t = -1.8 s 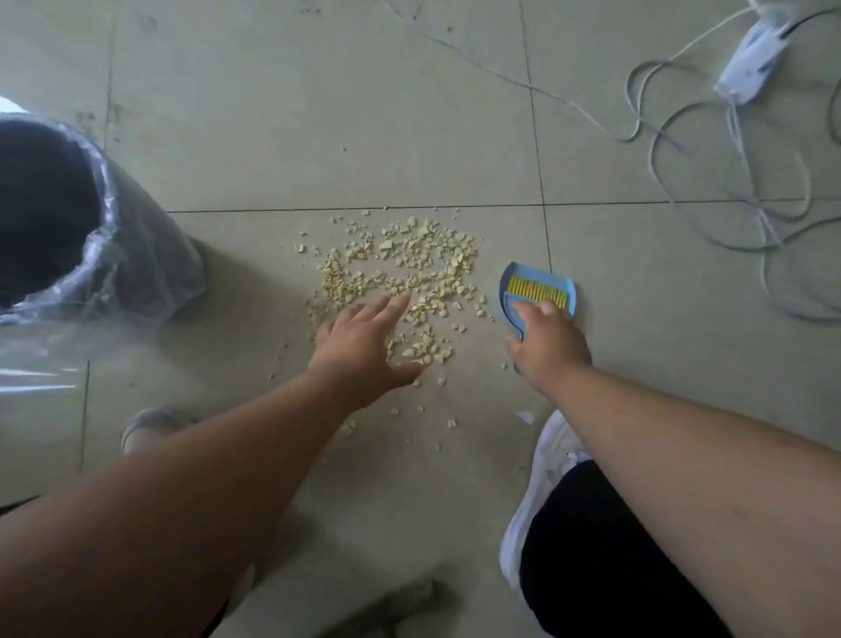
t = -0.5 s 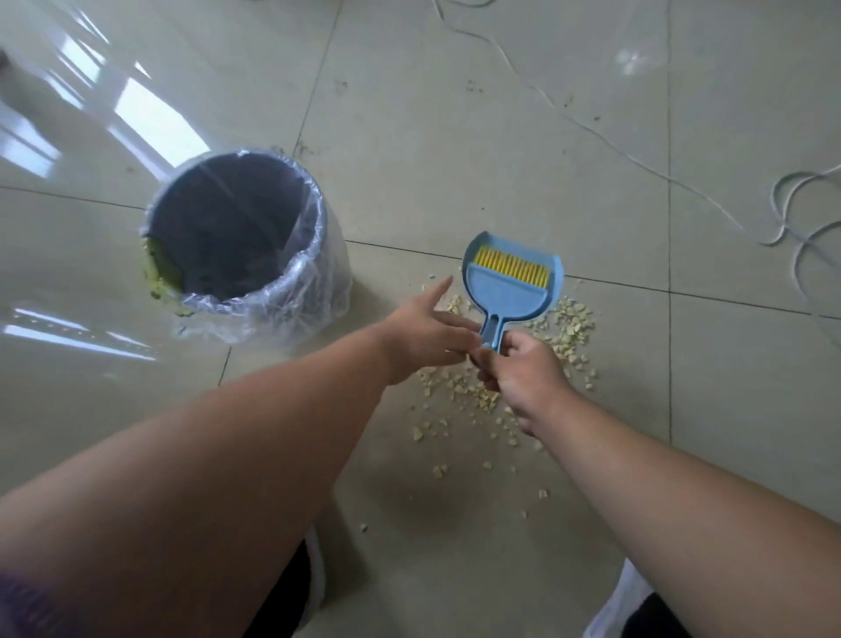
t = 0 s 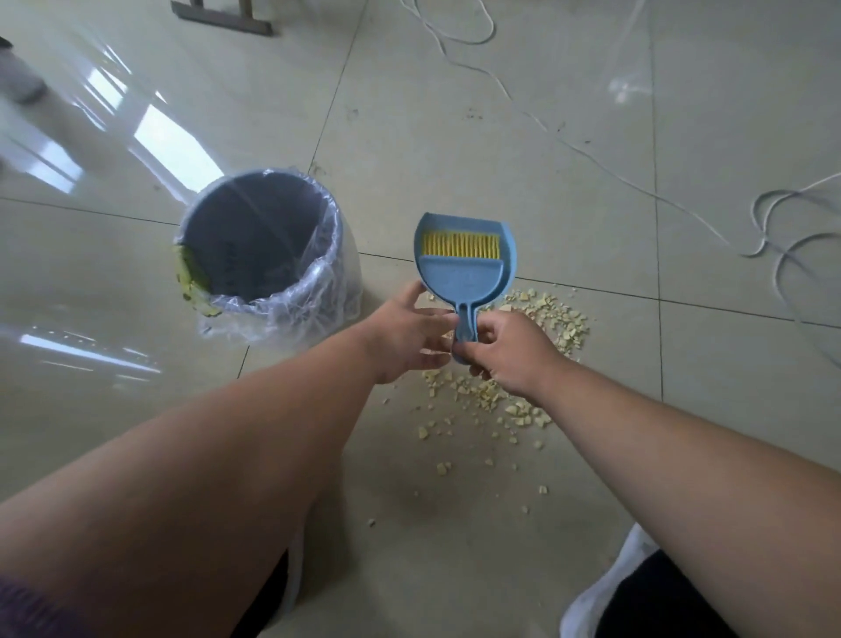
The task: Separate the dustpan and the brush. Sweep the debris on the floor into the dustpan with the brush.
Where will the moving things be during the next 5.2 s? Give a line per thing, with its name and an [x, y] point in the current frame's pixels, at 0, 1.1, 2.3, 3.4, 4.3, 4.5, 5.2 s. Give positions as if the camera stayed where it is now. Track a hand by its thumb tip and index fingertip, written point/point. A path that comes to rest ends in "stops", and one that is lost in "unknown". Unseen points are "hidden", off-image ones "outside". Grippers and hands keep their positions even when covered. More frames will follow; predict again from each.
small blue dustpan: [465, 263] [442, 310] [455, 306] [387, 355] [324, 366] [316, 370] [348, 388]
blue hand brush with yellow bristles: [461, 264] [444, 311] [465, 358] [474, 368] [399, 376] [381, 381] [428, 385]
left hand: [464, 326]/[454, 291] [447, 366]/[445, 328] [444, 372]/[464, 332] [371, 407]/[371, 384] [293, 390]/[292, 395] [279, 386]/[286, 378] [299, 403]/[302, 389]
right hand: [451, 347]/[455, 339] [442, 376]/[450, 363] [440, 366]/[467, 314] [506, 402]/[517, 380] [415, 387]/[427, 407] [402, 388]/[410, 402] [451, 376]/[457, 385]

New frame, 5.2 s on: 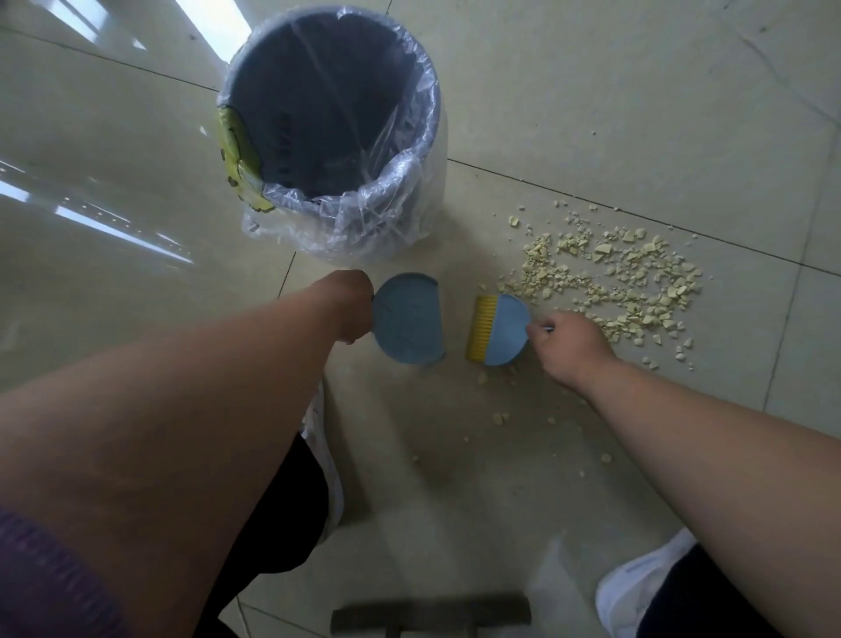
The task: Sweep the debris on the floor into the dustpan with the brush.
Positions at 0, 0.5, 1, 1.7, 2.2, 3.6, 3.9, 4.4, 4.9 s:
small blue dustpan: [407, 318] [396, 304] [388, 306] [393, 310] [390, 312] [437, 321] [435, 317] [415, 305] [425, 287]
blue hand brush with yellow bristles: [499, 329] [503, 352] [499, 380] [475, 405] [452, 436] [560, 382] [590, 355] [505, 310] [543, 299]
left hand: [352, 328]/[355, 312] [349, 301]/[350, 290] [338, 305]/[338, 296] [346, 308]/[347, 294] [340, 307]/[341, 297] [396, 308]/[399, 296] [395, 305]/[397, 293] [377, 299]/[371, 284] [383, 289]/[385, 277]
right hand: [532, 323]/[533, 334] [535, 341]/[536, 354] [530, 365]/[532, 369] [501, 384]/[508, 391] [478, 418]/[489, 425] [580, 352]/[594, 361] [621, 330]/[632, 338] [537, 297]/[543, 310] [580, 289]/[585, 306]

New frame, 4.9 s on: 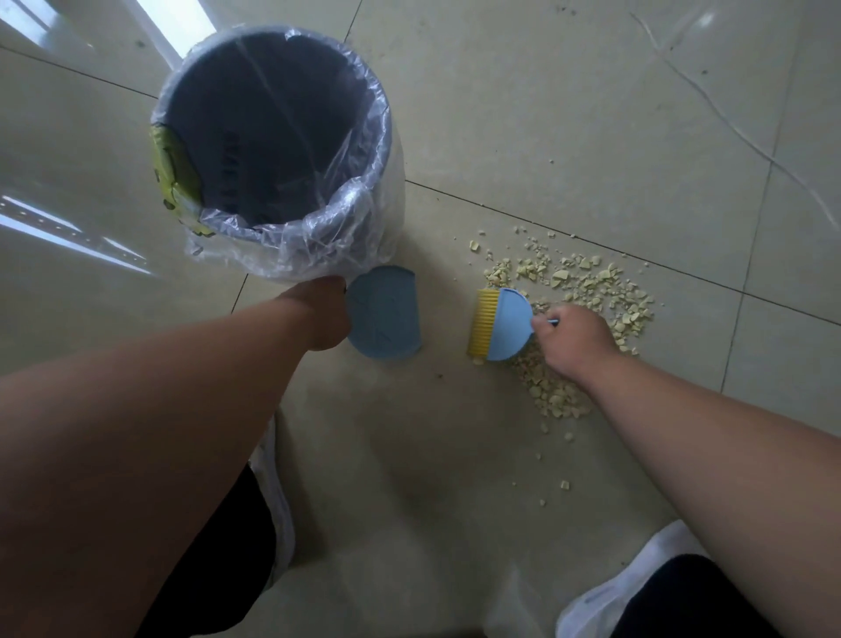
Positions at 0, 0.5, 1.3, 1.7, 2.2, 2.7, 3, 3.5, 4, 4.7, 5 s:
small blue dustpan: [382, 313] [396, 310] [402, 279] [418, 272] [434, 255] [439, 261] [450, 259] [460, 263] [468, 280] [485, 277] [482, 276]
blue hand brush with yellow bristles: [502, 325] [525, 320] [532, 273] [545, 273] [502, 222] [601, 273] [594, 274] [562, 232] [624, 296] [708, 253] [661, 259]
pile of pale oat flakes: [565, 303] [560, 324] [555, 342] [562, 332] [551, 341] [562, 342] [562, 342] [558, 341] [564, 343] [574, 337] [577, 337]
left hand: [337, 315]/[340, 302] [350, 315]/[353, 300] [351, 294]/[351, 290] [369, 287]/[376, 280] [391, 275]/[403, 261] [395, 287]/[407, 267] [406, 283]/[412, 271] [417, 286]/[419, 279] [429, 286]/[422, 299] [433, 282]/[436, 295] [429, 282]/[428, 296]
right hand: [537, 316]/[542, 332] [560, 314]/[562, 326] [569, 273]/[572, 282] [581, 283]/[579, 295] [535, 227]/[532, 235] [636, 289]/[627, 300] [628, 296]/[614, 298] [595, 242]/[589, 250] [657, 318]/[644, 323] [735, 270]/[722, 274] [673, 272]/[664, 276]

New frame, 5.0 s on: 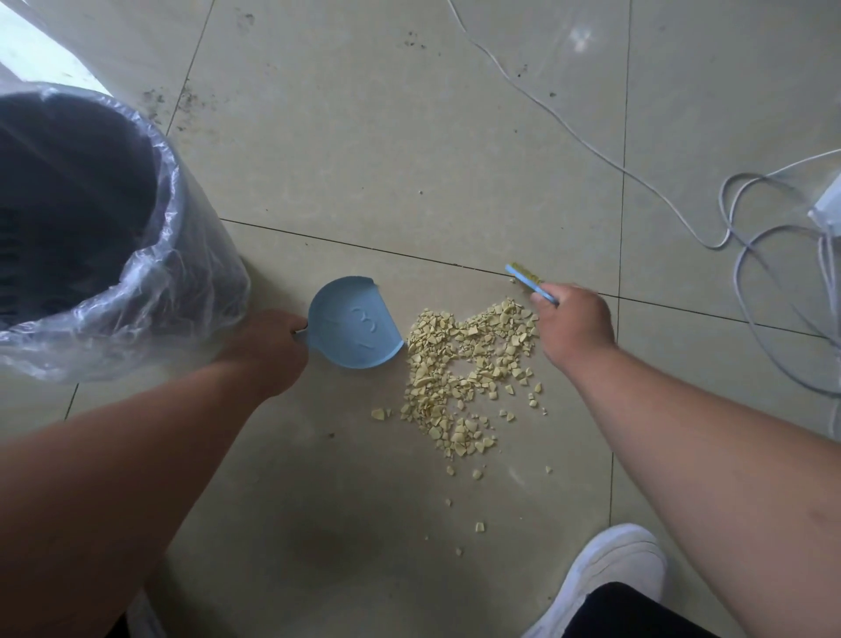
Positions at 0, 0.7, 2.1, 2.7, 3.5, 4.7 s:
small blue dustpan: [352, 324] [342, 337] [347, 326] [360, 338] [363, 349] [349, 371]
blue hand brush with yellow bristles: [528, 280] [502, 295] [591, 308] [500, 330] [568, 380] [535, 455]
pile of pale oat flakes: [464, 370] [457, 376] [457, 375] [453, 378] [453, 383] [448, 392]
left hand: [293, 339]/[293, 355] [283, 348]/[302, 356] [286, 326]/[294, 340] [287, 340]/[310, 351] [291, 342]/[324, 342] [272, 366]/[304, 373]
right hand: [540, 293]/[535, 297] [529, 293]/[522, 307] [627, 303]/[617, 320] [526, 324]/[527, 353] [599, 376]/[592, 398] [562, 444]/[555, 475]

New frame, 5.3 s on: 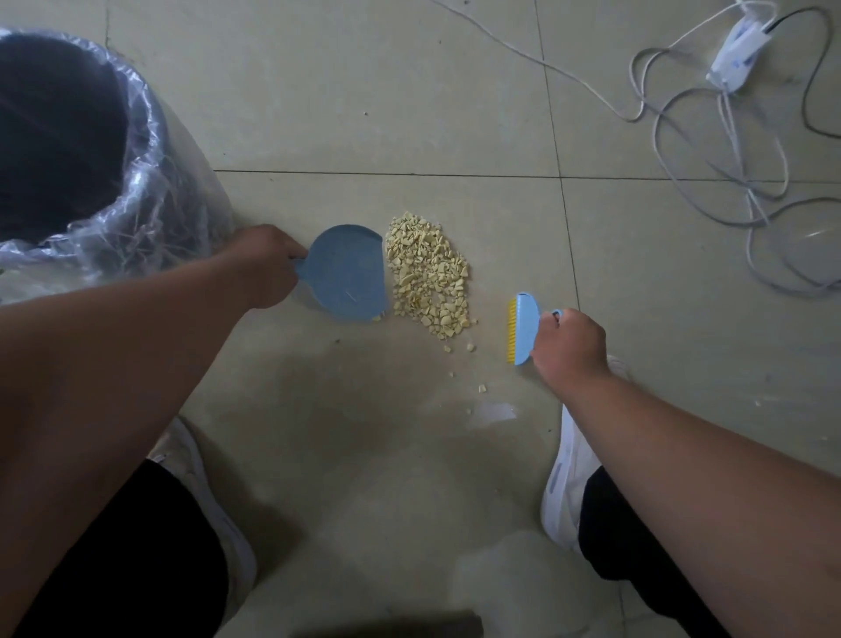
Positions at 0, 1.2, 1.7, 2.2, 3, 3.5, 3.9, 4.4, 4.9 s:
small blue dustpan: [346, 271] [344, 276] [340, 281] [331, 277] [326, 279] [314, 266] [292, 267] [293, 268] [296, 281]
blue hand brush with yellow bristles: [523, 329] [502, 344] [472, 384] [460, 315] [437, 365] [418, 319] [378, 335] [422, 299] [390, 337]
pile of pale oat flakes: [428, 274] [423, 274] [424, 275] [423, 270] [422, 270] [418, 255] [418, 260] [417, 251] [421, 258]
left hand: [280, 266]/[306, 266] [283, 273]/[300, 275] [268, 275]/[287, 282] [256, 274]/[283, 277] [254, 275]/[281, 278] [253, 267]/[268, 273] [235, 270]/[246, 280] [231, 273]/[242, 281] [234, 287]/[237, 299]
right hand: [555, 316]/[554, 339] [530, 344]/[522, 347] [484, 380]/[486, 387] [485, 314]/[478, 322] [465, 350]/[462, 355] [447, 300]/[442, 302] [403, 317]/[399, 319] [452, 286]/[446, 288] [418, 318]/[414, 320]

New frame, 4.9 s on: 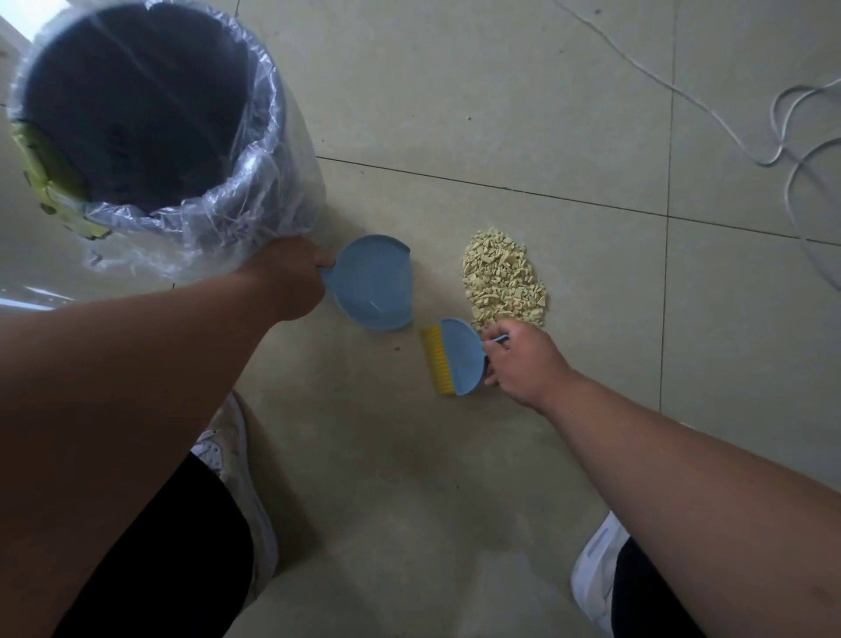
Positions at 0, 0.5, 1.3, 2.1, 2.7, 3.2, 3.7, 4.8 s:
small blue dustpan: [372, 281] [390, 292] [409, 276] [416, 275] [422, 270] [429, 268] [417, 270] [390, 295]
blue hand brush with yellow bristles: [455, 357] [503, 365] [523, 320] [604, 286] [558, 267] [518, 258] [461, 261] [626, 313]
pile of pale oat flakes: [503, 280] [505, 280] [500, 268] [508, 286] [506, 283] [490, 280] [444, 274] [452, 302]
left hand: [311, 277]/[313, 290] [319, 284]/[329, 295] [346, 267]/[366, 272] [358, 269]/[365, 277] [367, 261]/[372, 273] [373, 258]/[381, 273] [368, 268]/[380, 277] [330, 294]/[344, 288]
right hand: [488, 343]/[483, 345] [540, 344]/[533, 348] [555, 296]/[545, 297] [629, 275]/[636, 279] [570, 257]/[571, 270] [528, 246]/[530, 260] [474, 248]/[473, 261] [643, 303]/[640, 320]

